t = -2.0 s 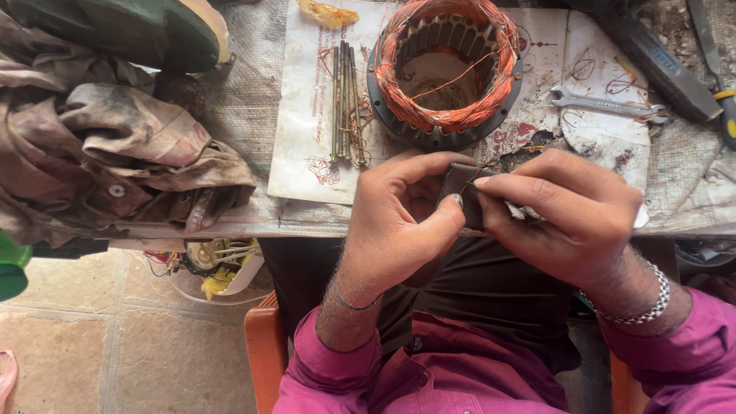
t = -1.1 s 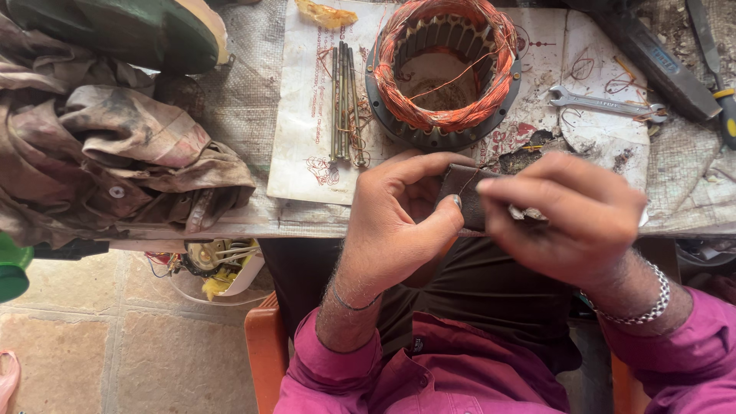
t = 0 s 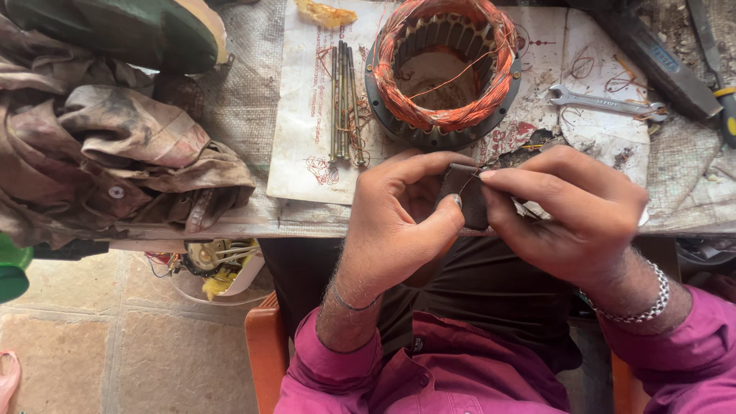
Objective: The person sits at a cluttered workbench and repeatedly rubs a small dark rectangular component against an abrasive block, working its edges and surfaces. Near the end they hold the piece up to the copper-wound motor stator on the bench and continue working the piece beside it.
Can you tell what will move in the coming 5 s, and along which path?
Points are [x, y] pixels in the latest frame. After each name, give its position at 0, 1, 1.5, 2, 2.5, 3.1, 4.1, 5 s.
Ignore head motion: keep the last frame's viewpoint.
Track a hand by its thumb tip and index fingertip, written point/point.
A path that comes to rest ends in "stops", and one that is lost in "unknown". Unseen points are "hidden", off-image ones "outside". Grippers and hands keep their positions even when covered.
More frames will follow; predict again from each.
right hand: [493, 181]/[494, 167] [483, 192]/[486, 177] [479, 199]/[479, 184] [478, 195]/[478, 181] [477, 205]/[476, 189] [490, 185]/[490, 172] [487, 185]/[490, 172] [480, 202]/[478, 187]

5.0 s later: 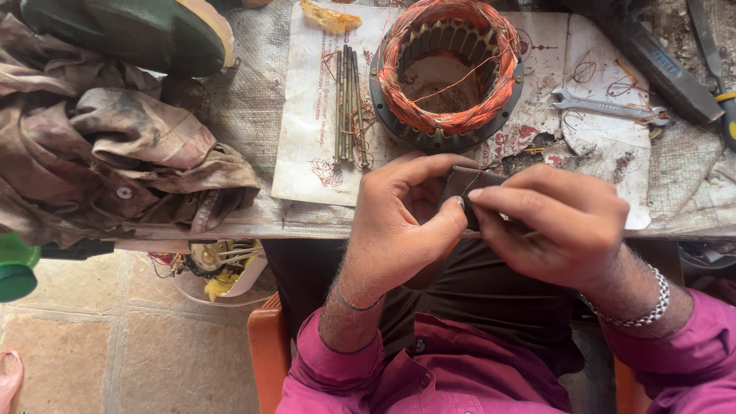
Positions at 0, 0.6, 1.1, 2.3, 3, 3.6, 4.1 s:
right hand: [482, 204]/[481, 189] [487, 203]/[490, 187] [484, 210]/[486, 195] [490, 188]/[492, 176] [486, 196]/[488, 185] stops

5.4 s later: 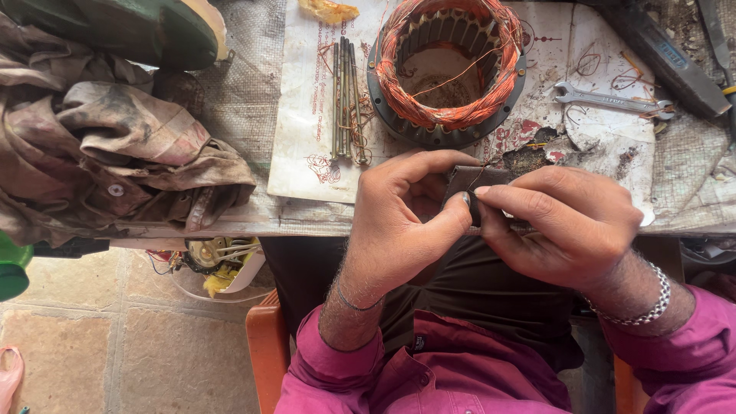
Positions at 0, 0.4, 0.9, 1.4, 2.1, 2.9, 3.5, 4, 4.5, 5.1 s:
right hand: [484, 199]/[489, 188] [484, 196]/[488, 188] [488, 190]/[492, 181] [491, 187]/[496, 176] [487, 190]/[491, 184] [483, 193]/[490, 188] [490, 190]/[492, 181] [485, 200]/[488, 192] [494, 186]/[497, 173] [493, 185]/[496, 175]

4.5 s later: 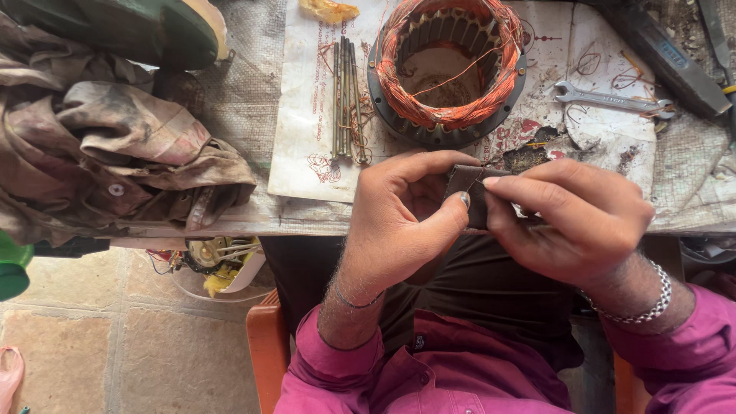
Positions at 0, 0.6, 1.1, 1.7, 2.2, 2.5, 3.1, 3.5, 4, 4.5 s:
right hand: [494, 185]/[497, 173] [493, 184]/[496, 174] [482, 203]/[484, 192] [488, 200]/[488, 188] [488, 199]/[491, 188] [492, 189]/[495, 179] [493, 181]/[496, 170] [491, 185]/[496, 175] [487, 194]/[489, 185] [484, 198]/[486, 187]

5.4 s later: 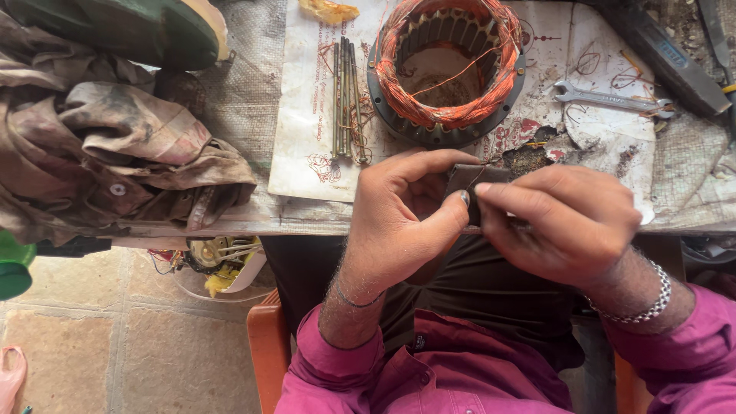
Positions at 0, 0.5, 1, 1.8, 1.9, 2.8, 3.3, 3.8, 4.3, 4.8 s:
dark gray rectangular block: [467, 187] [468, 188] [468, 189] [468, 188] [468, 188] [414, 185] [330, 134] [326, 128] [315, 131] [315, 131]
small dark abrasive scrap: hidden hidden hidden hidden hidden [517, 156] [522, 157] [513, 159] [535, 166] [558, 173]
left hand: [463, 199]/[476, 166] [461, 199]/[475, 166] [463, 199]/[476, 166] [462, 199]/[476, 164] [463, 199]/[474, 165] [402, 194]/[405, 150] [328, 151]/[301, 113] [334, 140]/[297, 107] [449, 143]/[476, 67] [452, 131]/[463, 94]
right hand: [487, 196]/[489, 184] [489, 189]/[493, 181] [492, 189]/[496, 180] [491, 188]/[494, 179] [490, 191]/[492, 183] [521, 160]/[544, 148] [536, 159]/[535, 150] [530, 166]/[525, 159] [551, 168]/[553, 162] [539, 176]/[538, 176]

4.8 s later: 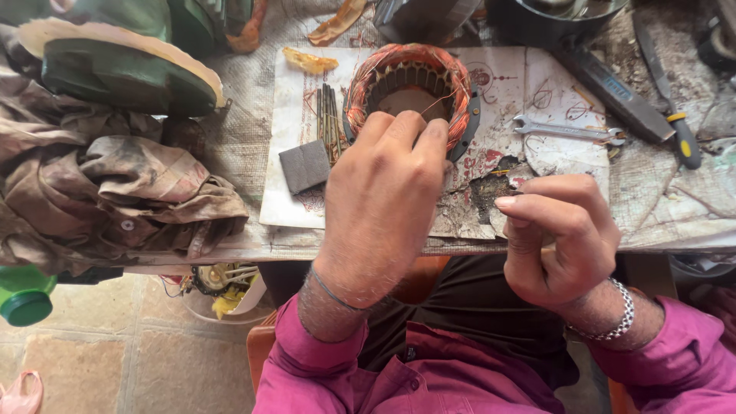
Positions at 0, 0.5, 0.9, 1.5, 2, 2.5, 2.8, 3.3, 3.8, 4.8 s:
small dark abrasive scrap: [533, 195] [556, 202] [540, 193] [516, 181] [497, 172] [495, 165] [493, 161] [457, 176] [466, 165] hidden
left hand: [431, 160]/[437, 127] [387, 163]/[421, 130] [449, 176]/[440, 129] [440, 155]/[455, 148] [416, 150]/[433, 127] [451, 174]/[461, 149] [442, 181]/[444, 165] [430, 190]/[423, 187] [387, 181]/[369, 150] [309, 172]/[290, 127]
right hand: [516, 198]/[514, 198] [541, 205]/[525, 205] [540, 191]/[526, 175] [485, 134]/[492, 113] [486, 173]/[491, 162] [488, 177]/[493, 164] [471, 161]/[484, 125] [460, 181]/[455, 153] [471, 175]/[474, 152] [466, 173]/[477, 158]

